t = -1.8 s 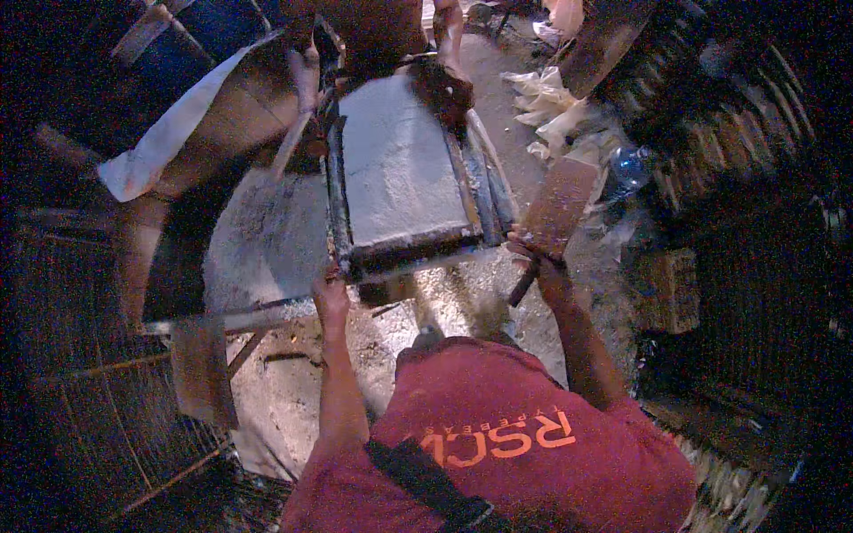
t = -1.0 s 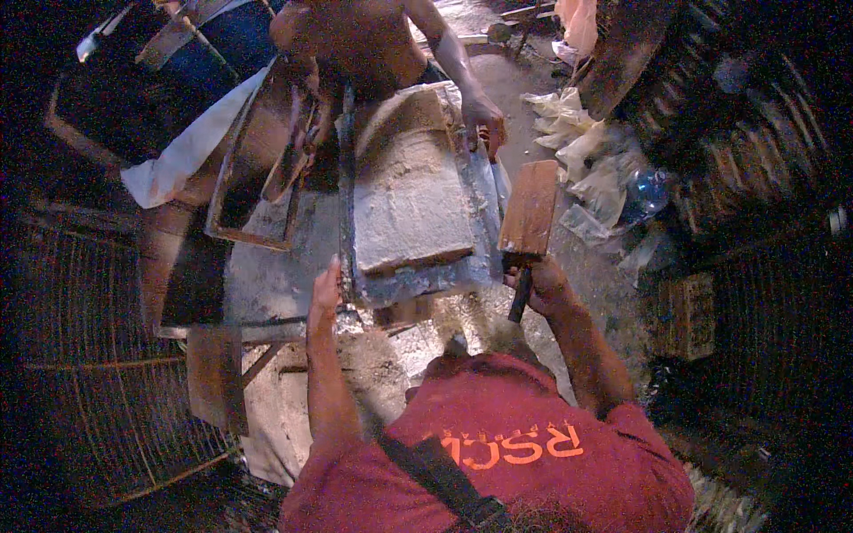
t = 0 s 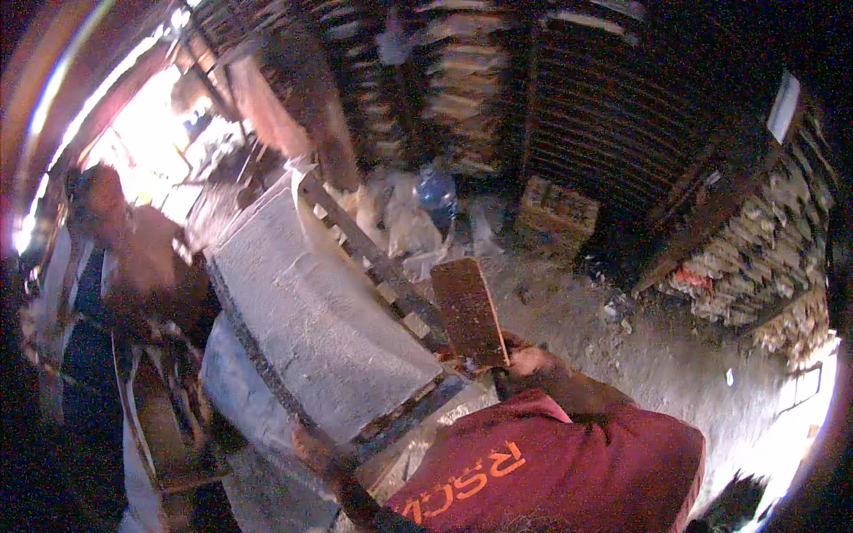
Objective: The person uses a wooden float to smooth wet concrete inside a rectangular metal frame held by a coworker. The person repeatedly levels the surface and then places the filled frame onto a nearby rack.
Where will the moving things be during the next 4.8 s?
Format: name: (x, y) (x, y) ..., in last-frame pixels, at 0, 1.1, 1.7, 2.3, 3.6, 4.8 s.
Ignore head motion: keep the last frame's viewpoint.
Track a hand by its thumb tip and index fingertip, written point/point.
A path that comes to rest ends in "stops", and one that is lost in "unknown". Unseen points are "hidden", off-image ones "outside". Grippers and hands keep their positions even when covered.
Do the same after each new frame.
wooden float with dark handle: (469, 314) (680, 240) (688, 155) (639, 91) (554, 253) (501, 314)
plastic-lined tray with slab: (324, 320) (625, 136) (624, 107) (582, 79) hidden hidden
left hand: (306, 422)/(309, 421) (557, 117)/(551, 125) (551, 93)/(555, 83) (512, 49)/(511, 40) (513, 339)/(508, 344) (480, 503)/(480, 499)
right hand: (498, 351)/(487, 343) (648, 247)/(650, 242) (668, 164)/(669, 164) (624, 94)/(618, 96) (567, 261)/(569, 266) (495, 315)/(502, 310)

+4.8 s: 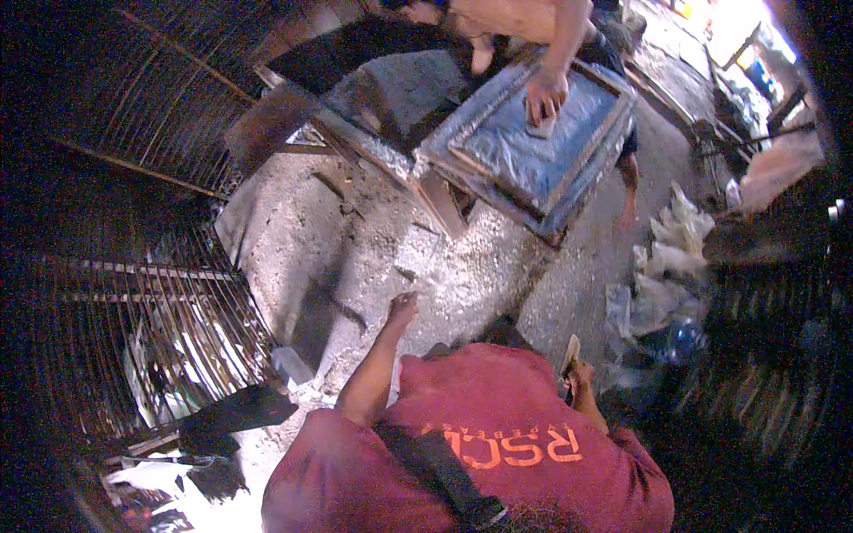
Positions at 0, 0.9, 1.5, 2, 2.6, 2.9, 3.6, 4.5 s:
wooden float with dark handle: (570, 360) (524, 367) (497, 189) (511, 161) (509, 153) (536, 200) (547, 203) (586, 163)
left hand: (415, 294)/(415, 296) (462, 160)/(468, 142) (467, 156)/(473, 142) (472, 159)/(469, 157) (475, 157)/(471, 159) (471, 155)/(466, 156) (465, 150)/(463, 151) (462, 150)/(458, 151)
right hand: (573, 354)/(573, 362) (524, 358)/(519, 366) (518, 204)/(524, 202) (505, 158)/(516, 159) (508, 168)/(523, 164) (547, 202)/(545, 208) (552, 209)/(559, 210) (589, 175)/(600, 174)

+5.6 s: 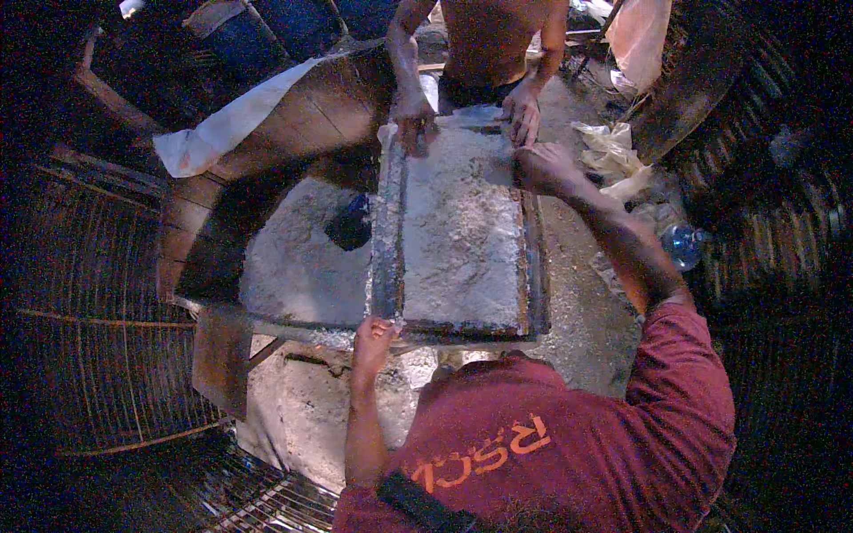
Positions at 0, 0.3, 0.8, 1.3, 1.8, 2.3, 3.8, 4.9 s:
wooden float with dark handle: (507, 167) (489, 151) (506, 193) (500, 244) (494, 298) (453, 253) (529, 306) (532, 296)
left hand: (396, 328)/(386, 327) (400, 329)/(387, 328) (403, 327)/(388, 325) (403, 323)/(377, 293) (413, 323)/(380, 287) stops
right hand: (522, 170)/(527, 165) (519, 168)/(521, 156) (516, 198)/(521, 191) (509, 255)/(513, 241) (506, 295)/(504, 293) (455, 269)/(464, 250) (533, 318)/(539, 304) (537, 302)/(549, 285)

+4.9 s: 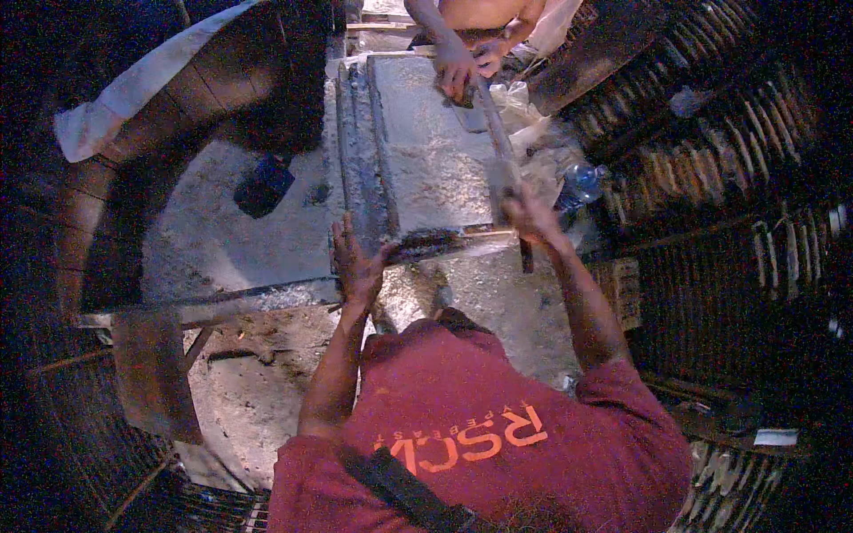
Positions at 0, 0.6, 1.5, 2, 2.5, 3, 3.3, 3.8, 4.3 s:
wooden float with dark handle: (508, 197) (420, 183) (459, 158) (463, 202) (493, 174) (464, 134) (459, 103) (574, 174) (564, 199)
left hand: (395, 244)/(344, 215) (397, 241)/(344, 213) (394, 240)/(343, 216) (392, 244)/(341, 218) (387, 247)/(340, 222) (384, 245)/(335, 224) (379, 247)/(333, 228) (349, 261)/(332, 251) (338, 246)/(333, 251)
right hand: (515, 200)/(521, 187) (424, 200)/(435, 169) (461, 161)/(460, 154) (492, 206)/(473, 185) (490, 190)/(494, 179) (467, 134)/(464, 133) (453, 116)/(457, 113) (569, 202)/(556, 193) (552, 219)/(533, 211)

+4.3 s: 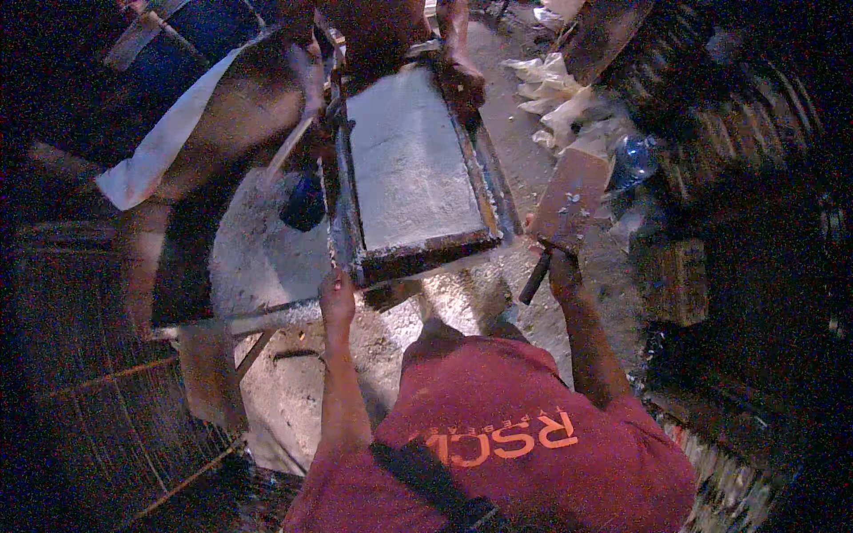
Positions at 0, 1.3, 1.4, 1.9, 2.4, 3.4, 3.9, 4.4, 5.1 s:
wooden float with dark handle: (568, 203) (566, 232) (580, 253) (661, 322) (712, 419) (797, 348) (795, 315) (795, 271) (757, 314)
plastic-lined tray with slab: (413, 171) (429, 175) (458, 171) (666, 178) (768, 307) (800, 276) (794, 253) (788, 213) (799, 219)
left hand: (345, 270)/(346, 273) (342, 245)/(357, 261) (353, 245)/(367, 254) (560, 164)/(546, 176) (742, 236)/(727, 243) (791, 219)/(788, 215) (783, 187)/(778, 181) (775, 158)/(768, 152) (580, 295)/(567, 302)
right hand: (551, 229)/(535, 219) (560, 277)/(558, 268) (569, 300)/(567, 291) (629, 358)/(632, 351) (694, 413)/(690, 406) (787, 340)/(786, 337) (786, 313)/(786, 308) (790, 275)/(788, 269) (749, 301)/(745, 294)

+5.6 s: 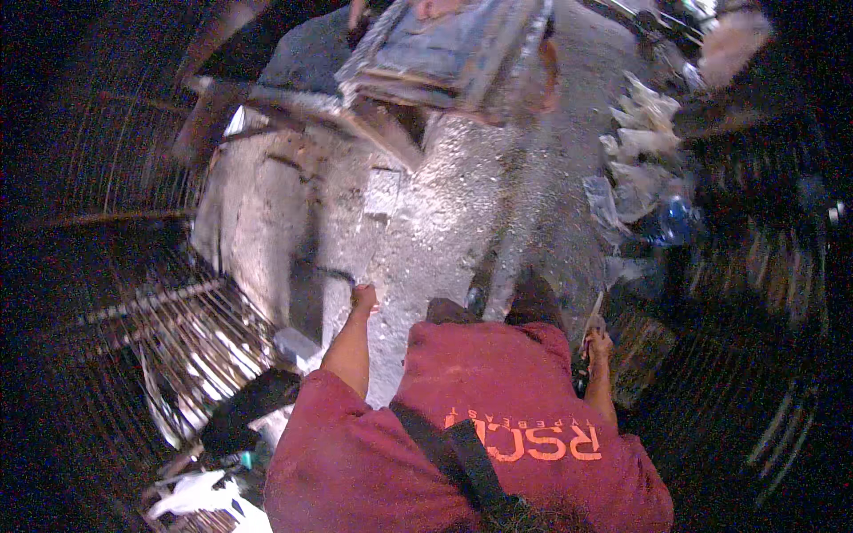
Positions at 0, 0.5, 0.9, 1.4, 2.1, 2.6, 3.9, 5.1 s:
wooden float with dark handle: (594, 320) (576, 273) (561, 168) (505, 272) (533, 269) (558, 157) (402, 76) (485, 31)
left hand: (375, 281)/(377, 284) (385, 267)/(386, 269) (331, 123)/(332, 123) (371, 68)/(370, 56) (364, 74)/(365, 59) (367, 82)/(371, 67) (362, 71)/(350, 43) (364, 85)/(346, 55)
right hand: (592, 326)/(592, 330) (578, 266)/(576, 279) (566, 166)/(568, 179) (519, 263)/(516, 278) (538, 267)/(532, 276) (559, 160)/(574, 165) (403, 71)/(415, 68) (500, 38)/(512, 39)

